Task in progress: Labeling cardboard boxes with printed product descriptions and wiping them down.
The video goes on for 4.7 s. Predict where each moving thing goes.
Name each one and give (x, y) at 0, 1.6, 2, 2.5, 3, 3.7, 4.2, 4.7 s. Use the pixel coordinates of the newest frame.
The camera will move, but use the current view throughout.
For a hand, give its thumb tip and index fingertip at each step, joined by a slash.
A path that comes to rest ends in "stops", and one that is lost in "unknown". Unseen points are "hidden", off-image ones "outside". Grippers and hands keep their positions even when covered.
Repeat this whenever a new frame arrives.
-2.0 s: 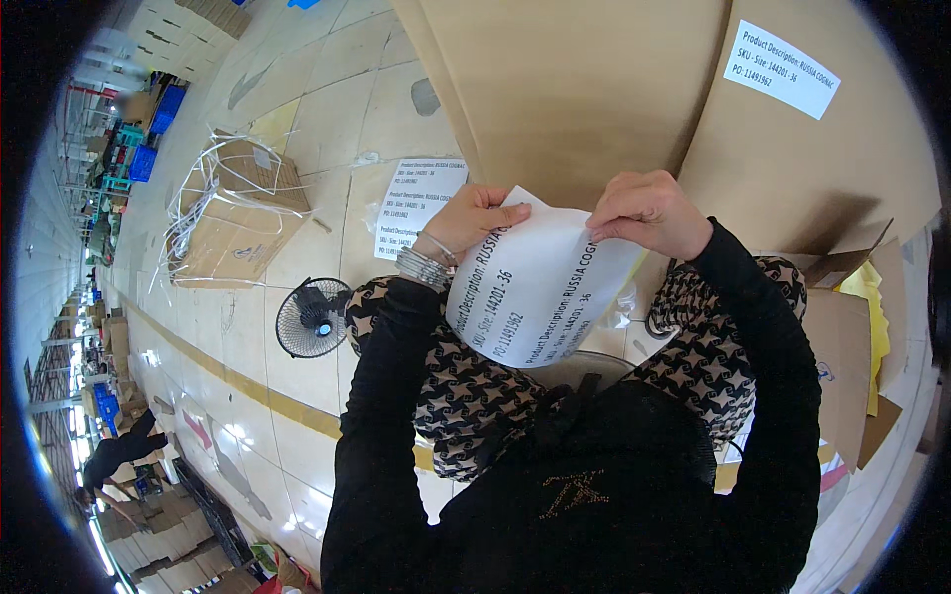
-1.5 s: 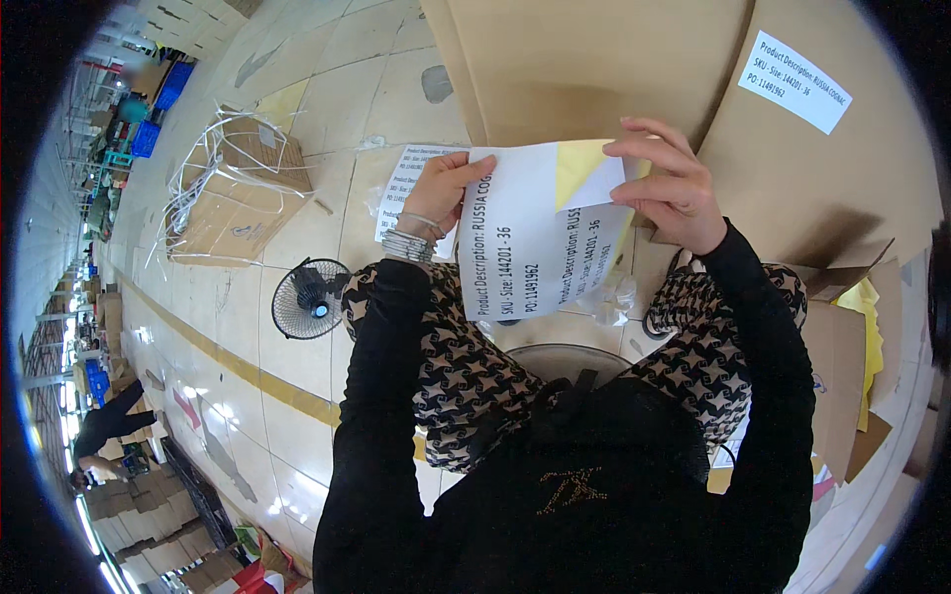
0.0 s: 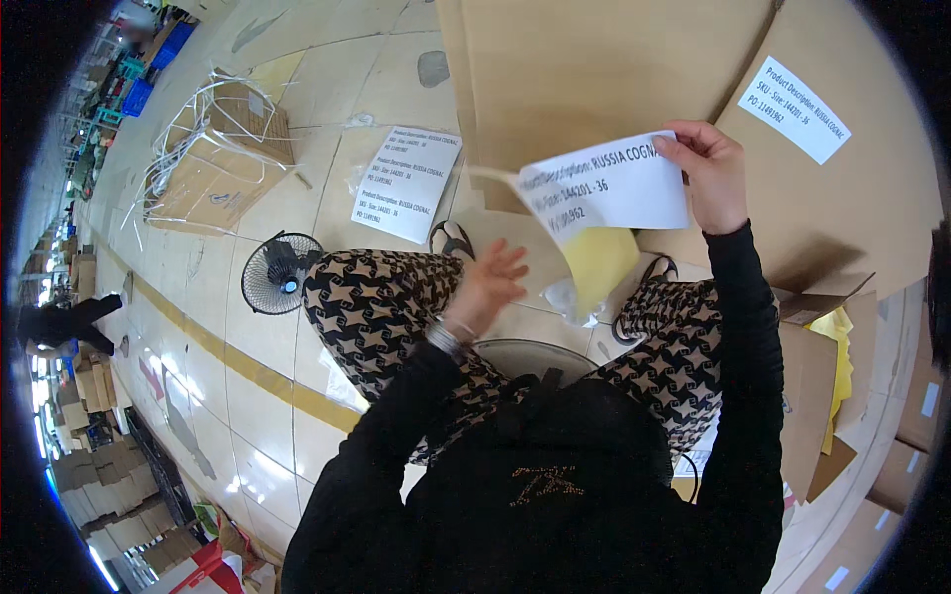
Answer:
white printed product label: (606, 189) (647, 185) (658, 197) (666, 211) (661, 231) (686, 222) (676, 208) (631, 145)
white printed product label: (498, 178) (569, 126) (588, 140) (626, 158) (629, 177) (590, 207) (505, 211) (490, 223)
yellow label backing sheet: (594, 260) (575, 221) (540, 197) (540, 183) (531, 200) (562, 258) (484, 251) (496, 258)
left hand: (517, 272)/(507, 239) (528, 224)/(535, 203) (502, 207)/(506, 201) (485, 200)/(484, 196) (470, 201)/(472, 197) (534, 275)/(532, 260) (450, 253)/(451, 236) (551, 143)/(549, 136)
right hand: (660, 141)/(662, 130) (719, 153)/(726, 126) (723, 157)/(727, 128) (729, 165)/(731, 132) (717, 172)/(716, 135) (715, 184)/(710, 145) (714, 182)/(710, 149) (717, 136)/(731, 108)

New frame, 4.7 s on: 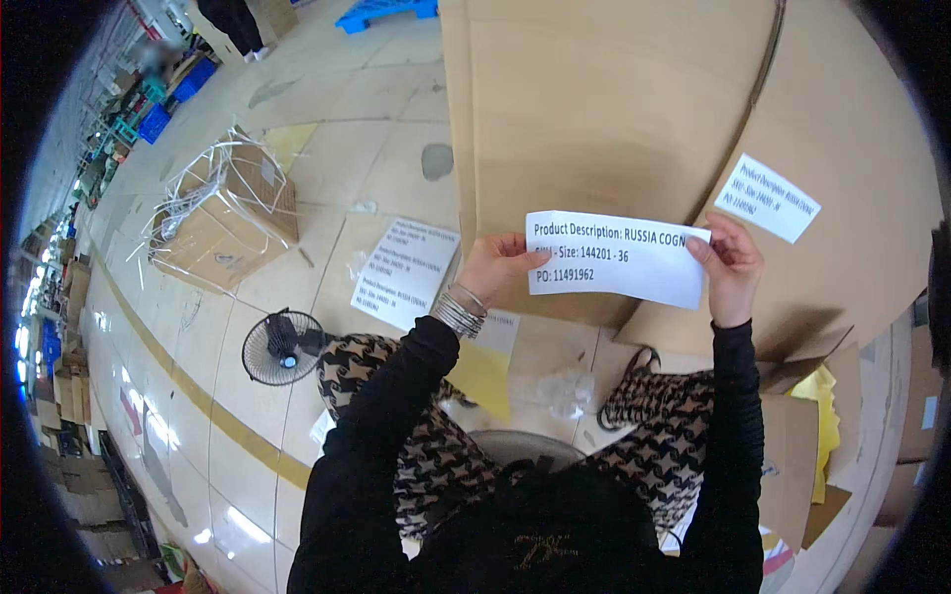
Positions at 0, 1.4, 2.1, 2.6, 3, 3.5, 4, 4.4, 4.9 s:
white printed product label: (615, 257) (565, 123) stops
crumpled white cloth: (566, 394) (566, 394) (566, 394) (566, 394) (566, 394) (566, 394) (663, 175) (553, 77) (699, 145)
left hand: (545, 255)/(543, 247) (498, 122)/(466, 93) (495, 116)/(461, 90) (496, 114)/(460, 88) (488, 108)/(449, 92) (502, 143)/(471, 135) (507, 142)/(481, 144) (508, 142)/(487, 140) (501, 129)/(486, 142)
right hand: (692, 242)/(705, 214) (638, 127)/(667, 102) (636, 123)/(666, 101) (638, 122)/(665, 97) (632, 236)/(646, 220) (559, 396)/(554, 379) (609, 184)/(653, 153) (517, 98)/(561, 66) (679, 138)/(703, 124)

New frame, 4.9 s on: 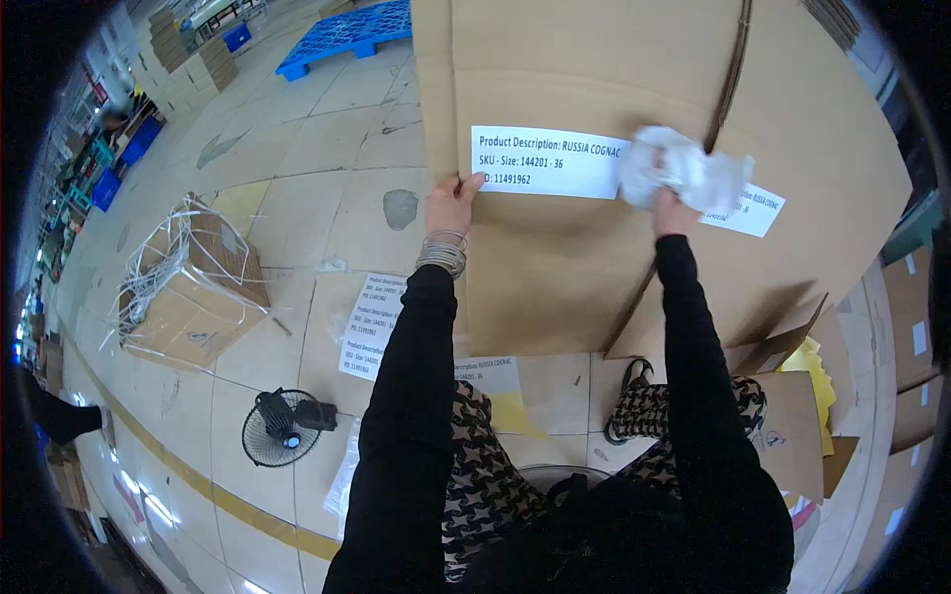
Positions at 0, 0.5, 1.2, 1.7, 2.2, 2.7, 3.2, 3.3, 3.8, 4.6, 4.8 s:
white printed product label: (487, 374) (487, 374) (487, 374) (487, 374) (487, 374) (487, 374) (487, 374) (487, 374) (490, 364) (503, 326) (537, 325)
yellow label backing sheet: (507, 405) (507, 405) (507, 405) (507, 405) (507, 405) (507, 405) (507, 405) (507, 405) (520, 397) (512, 394) (542, 385)
crumpled white cloth: (681, 174) (444, 151) (477, 196) (668, 209) (482, 190) (578, 367) (588, 390) (588, 390) (573, 397) (591, 398) (591, 398)
flattened cardboard box: (580, 156) (580, 156) (580, 156) (579, 153) (569, 118) (650, 236) (678, 203) stops
left hand: (480, 177)/(463, 191) (439, 175)/(455, 179) (419, 178)/(450, 177) (458, 177)/(469, 186) (448, 194)/(455, 190) (611, 241)/(609, 224) (465, 369)/(449, 370) (475, 375)/(459, 375) (488, 370)/(465, 380) (523, 330)/(517, 332) (552, 327)/(545, 314)
right hand: (658, 167)/(677, 149) (468, 167)/(466, 138) (490, 194)/(492, 169) (644, 202)/(659, 178) (486, 212)/(484, 180) (596, 380)/(598, 364) (586, 413)/(604, 405) (583, 419)/(602, 416) (565, 398)/(566, 380) (540, 357)/(544, 330) (553, 340)/(556, 312)

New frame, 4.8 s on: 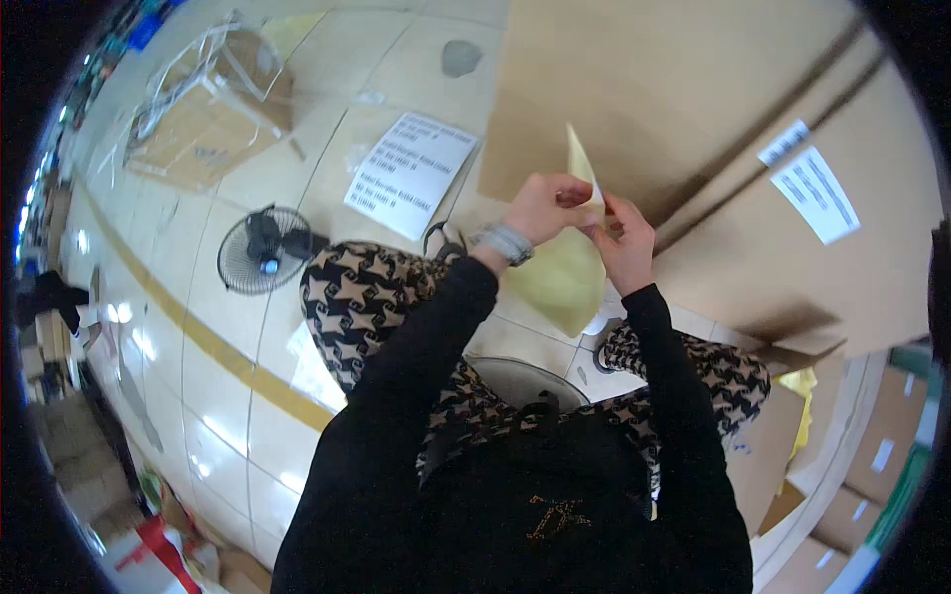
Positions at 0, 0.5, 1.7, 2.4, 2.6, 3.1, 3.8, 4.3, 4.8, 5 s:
white printed product label: (590, 181) (689, 201) (745, 186) (760, 199) (714, 217) (709, 138) (626, 1) outside stops
yellow label backing sheet: (565, 264) (606, 298) (605, 219) (531, 273) stops
left hand: (592, 211)/(587, 195) (620, 231)/(622, 212) (542, 182)/(541, 166) (642, 174)/(634, 153) (664, 172)/(658, 153) (651, 86)/(642, 24) outside stops
right hand: (586, 226)/(600, 198) (635, 234)/(651, 211) (785, 220)/(767, 214) (686, 225)/(698, 220) (644, 224)/(657, 216) (675, 175)/(706, 169) (691, 57)/(723, 49) (686, 46)/(716, 51) stops

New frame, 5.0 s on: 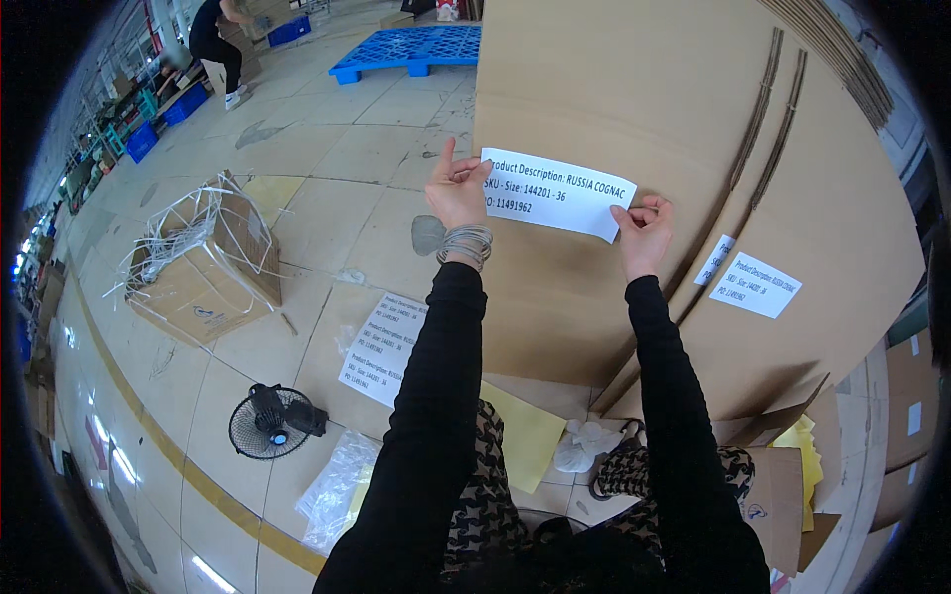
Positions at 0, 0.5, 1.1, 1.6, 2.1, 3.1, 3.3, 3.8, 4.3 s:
crumpled white cloth: (585, 444) (585, 444) (578, 447) (632, 309) (617, 233) (649, 196) (697, 230) (605, 235) (473, 217)
left hand: (488, 168)/(453, 142) (489, 166)/(435, 141) (477, 176)/(461, 181) (487, 186)/(465, 182) (588, 221)/(572, 204) (473, 188)/(481, 200) (485, 192)/(478, 204) (485, 197)/(476, 211) (424, 188)/(483, 198)
right hand: (617, 209)/(644, 205) (619, 209)/(647, 201) (574, 455)/(598, 418) (641, 331)/(665, 302) (584, 278)/(652, 216) (624, 200)/(652, 179) (703, 240)/(727, 233) (618, 232)/(625, 210) (506, 215)/(503, 198)

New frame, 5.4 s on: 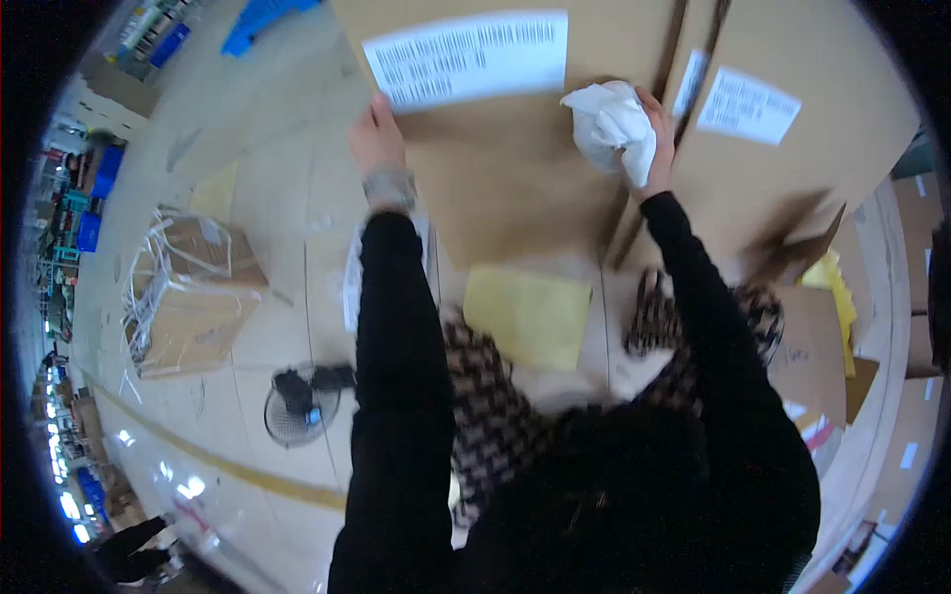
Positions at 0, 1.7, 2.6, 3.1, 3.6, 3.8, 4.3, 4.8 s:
white printed product label: (468, 59) (468, 59) (560, 44) (654, 59) hidden hidden hidden hidden
yellow label backing sheet: (526, 316) (873, 289) (817, 310) (803, 315) hidden hidden hidden hidden
crumpled white cloth: (612, 129) (616, 338) (616, 338) (616, 338) (616, 338) hidden hidden hidden
flattened cardboard box: (513, 111) (531, 33) (572, 62) (654, 59) (657, 132) stops
full sheet of three printed labels: (358, 279) (358, 279) (358, 279) (358, 279) (358, 279) (358, 279) (391, 273) (371, 288)
left hand: (382, 96)/(380, 114) (453, 139)/(446, 152) (495, 111)/(454, 103) (690, 145)/(617, 90) (415, 226)/(405, 232) (377, 297)/(356, 295) (372, 297)/(364, 300) (367, 289)/(373, 289)
right hand: (615, 142)/(629, 116) (855, 319)/(858, 314) (796, 355)/(804, 339) (791, 298)/(796, 271) (731, 265)/(725, 240) (731, 262)/(724, 238) (711, 250)/(703, 227) (487, 254)/(486, 242)

